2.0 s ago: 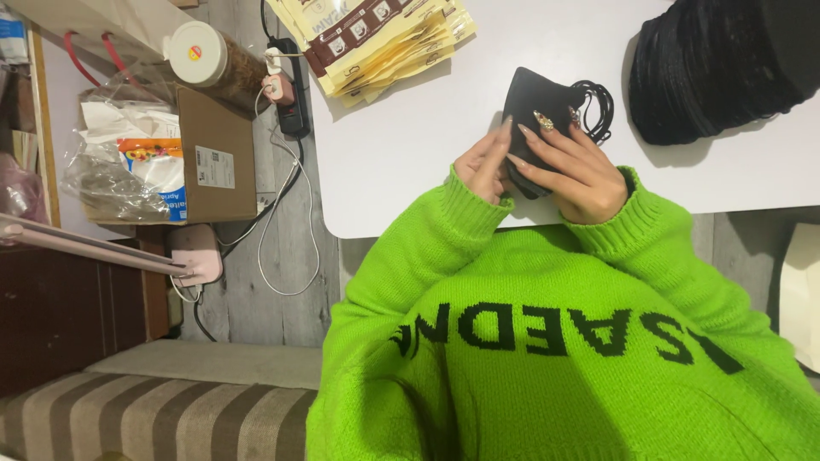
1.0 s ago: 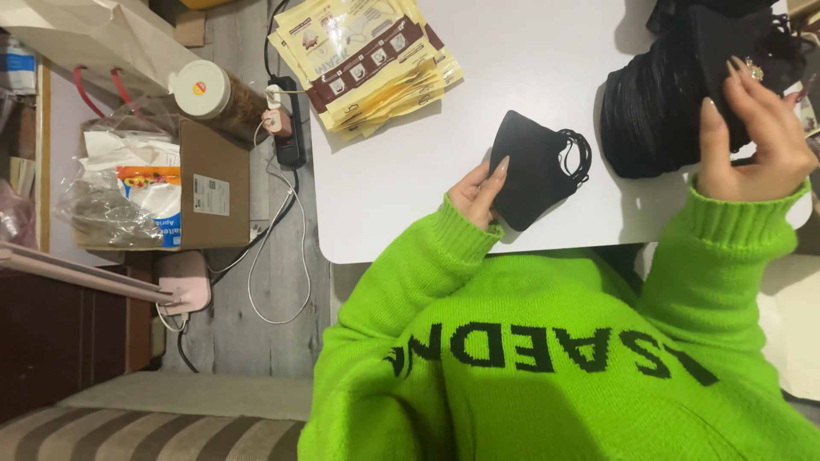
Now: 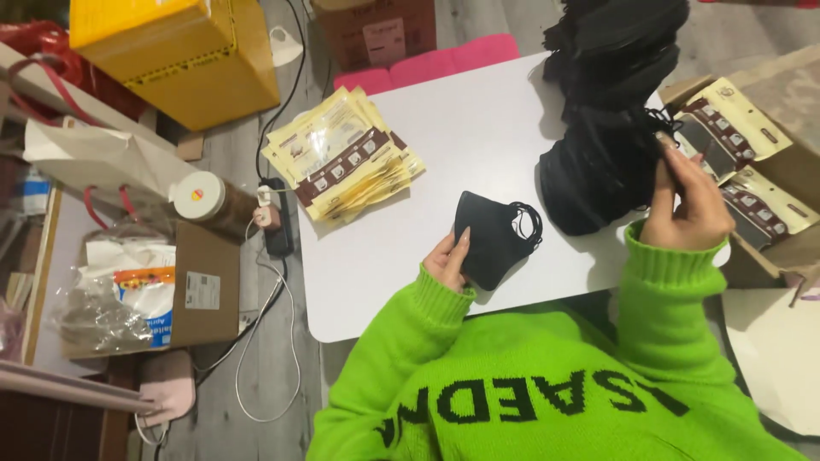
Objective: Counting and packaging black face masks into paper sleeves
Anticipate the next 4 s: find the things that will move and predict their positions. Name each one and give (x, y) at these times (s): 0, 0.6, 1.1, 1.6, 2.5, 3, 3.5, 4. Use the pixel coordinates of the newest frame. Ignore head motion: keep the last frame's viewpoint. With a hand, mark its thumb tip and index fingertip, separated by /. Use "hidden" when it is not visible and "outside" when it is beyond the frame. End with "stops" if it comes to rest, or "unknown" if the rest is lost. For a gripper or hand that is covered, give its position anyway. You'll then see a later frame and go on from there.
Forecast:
small stack of black face masks: (492, 237) (474, 230) (475, 226) (478, 224) (478, 219) (478, 220) (479, 215) (488, 227)
black face mask: (625, 151) (502, 220) (489, 212) (486, 213) hidden hidden hidden hidden
left hand: (467, 237)/(466, 223) (467, 227)/(464, 214) (455, 240)/(450, 225) (452, 235)/(450, 220) (458, 233)/(456, 218) stops
right hand: (664, 162)/(667, 149) (490, 245)/(481, 237) (490, 246)/(475, 235) (483, 264)/(475, 246) (484, 266)/(474, 250) (484, 269)/(474, 253) (481, 272)/(471, 252) (637, 181)/(658, 164)

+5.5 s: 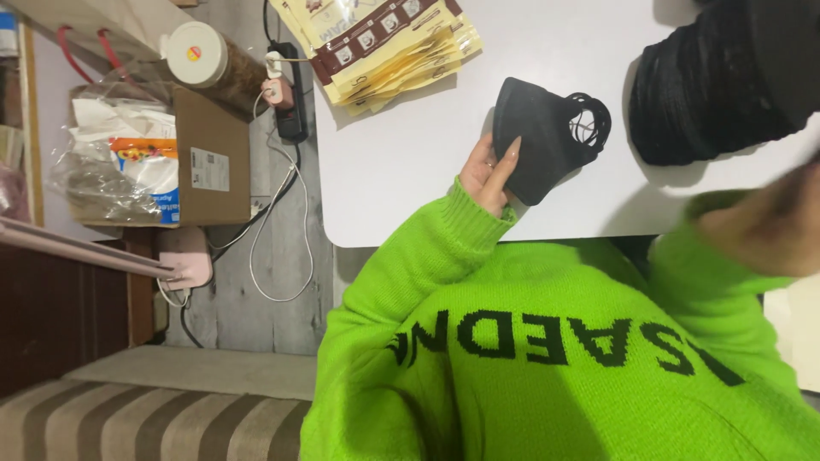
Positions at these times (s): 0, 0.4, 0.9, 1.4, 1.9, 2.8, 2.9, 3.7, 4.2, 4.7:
black face mask: hidden (556, 134) (541, 133) (539, 130) (545, 132) hidden hidden hidden hidden hidden
black face mask: hidden hidden hidden hidden hidden hidden (796, 43) (802, 44) (677, 87) (570, 125)

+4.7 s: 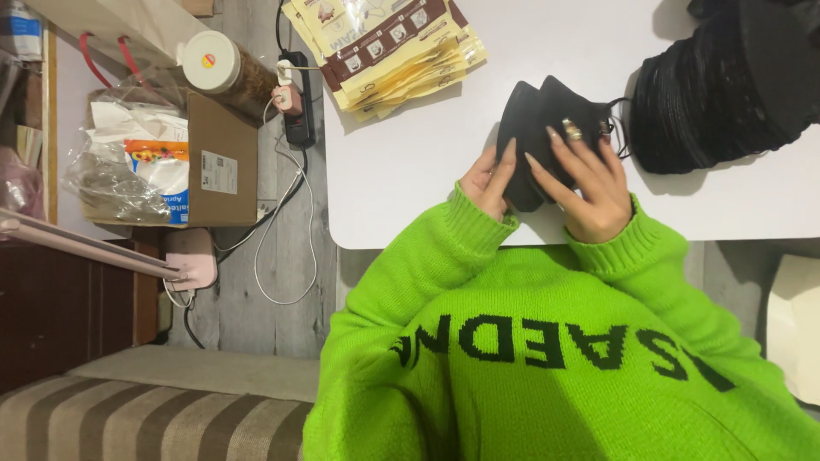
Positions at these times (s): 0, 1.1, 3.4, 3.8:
small stack of black face masks: (529, 146) (552, 146) (556, 157) (556, 154)
right hand: (558, 179)/(525, 168) (558, 199)/(519, 182) (797, 107)/(796, 88) (733, 154)/(746, 155)

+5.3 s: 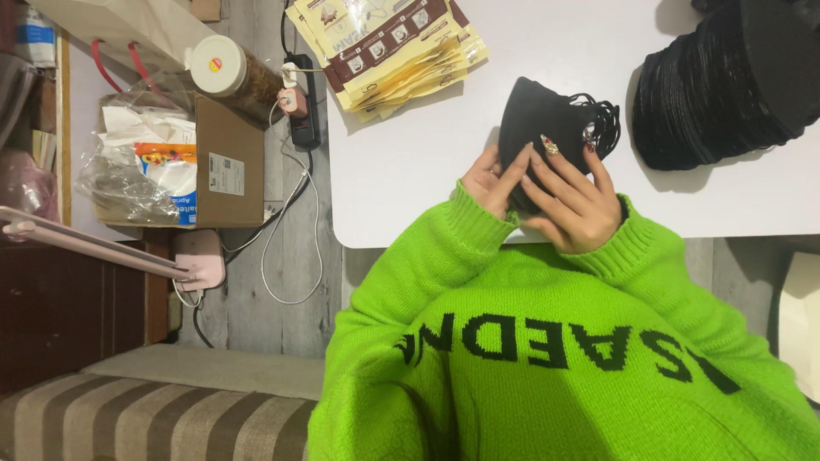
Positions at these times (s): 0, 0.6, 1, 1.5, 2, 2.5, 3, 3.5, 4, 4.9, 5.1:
small stack of black face masks: (546, 138) (579, 158) (578, 158) (556, 155) (555, 152) (555, 152) (554, 153) (553, 155) (547, 150) (536, 144) (536, 143)
black face mask: hidden (776, 57) (776, 57) (776, 57) (776, 57) (776, 57) (772, 61) (783, 63) (653, 117) (553, 132) (549, 132)
left hand: (537, 152)/(525, 123) (544, 185)/(549, 165) (552, 180)/(554, 153) (526, 164)/(520, 129) (509, 160)/(509, 133) (508, 161)/(507, 133) (508, 162)/(506, 134) (506, 163)/(507, 135) (505, 153)/(500, 135) (531, 162)/(509, 123) (520, 153)/(512, 126)
right hand: (527, 221)/(521, 183) (587, 182)/(643, 141) (579, 174)/(626, 132) (756, 109)/outside (751, 105)/(790, 70) (754, 112)/(780, 92) (755, 113)/(778, 102) (768, 126)/(793, 89) (628, 157)/(624, 172) (534, 189)/(532, 180) (534, 191)/(533, 186)

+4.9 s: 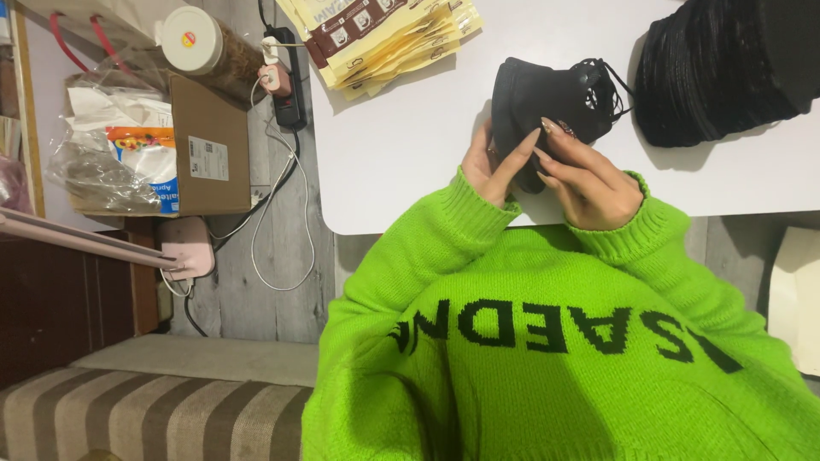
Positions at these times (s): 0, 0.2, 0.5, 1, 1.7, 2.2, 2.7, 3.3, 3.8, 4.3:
small stack of black face masks: (538, 122) (538, 121) (547, 118) (550, 122) (548, 133) (548, 134) (550, 132) (542, 123) (539, 118) (575, 143)
black face mask: hidden hidden hidden (801, 35) (801, 35) (806, 34) (681, 76) (549, 120) hidden hidden
left hand: (532, 141)/(510, 99) (521, 132)/(512, 102) (511, 132)/(504, 106) (508, 135)/(515, 117) (518, 139)/(520, 113) (517, 141)/(518, 113) (517, 133)/(519, 112) (500, 133)/(499, 112) (523, 134)/(517, 108) (546, 170)/(553, 145)
right hand: (537, 170)/(534, 161) (536, 172)/(536, 167) (529, 180)/(526, 173) (526, 201)/(523, 176) (768, 73)/outside (803, 76)/outside (785, 80)/(800, 70) (529, 178)/(525, 162) (520, 191)/(519, 164) (570, 166)/(615, 101)

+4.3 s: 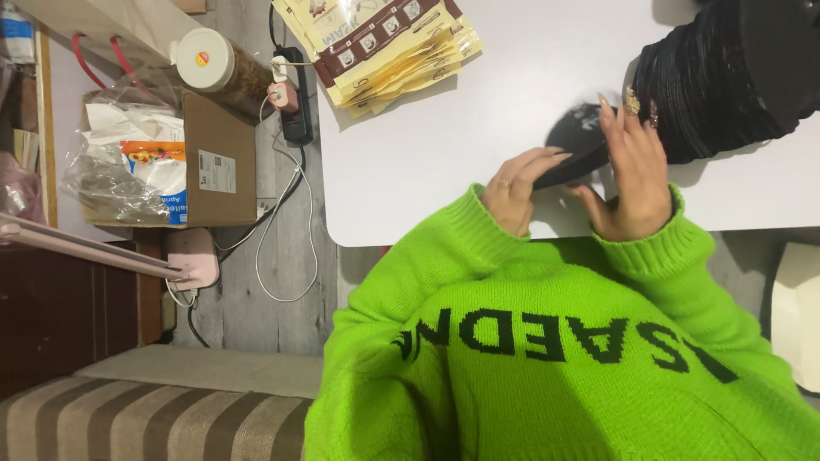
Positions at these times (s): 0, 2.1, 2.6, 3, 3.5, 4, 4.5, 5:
small stack of black face masks: (574, 156) (558, 142) (544, 133) (546, 132) (542, 132) (546, 137) (575, 167) (556, 153)
black face mask: (782, 58) (774, 134) (550, 128) (548, 128) hidden hidden hidden hidden
left hand: (547, 182)/(553, 158) (518, 152)/(517, 126) (507, 154)/(496, 127) (505, 152)/(499, 127) (501, 146)/(497, 123) (534, 165)/(523, 134) (554, 196)/(553, 168) (536, 166)/(524, 127)
right hand: (569, 178)/(611, 116) (768, 131)/(788, 126) (536, 180)/(526, 159) (538, 177)/(519, 158) (532, 187)/(521, 158) (533, 210)/(526, 181) (584, 180)/(605, 134) (768, 101)/outside

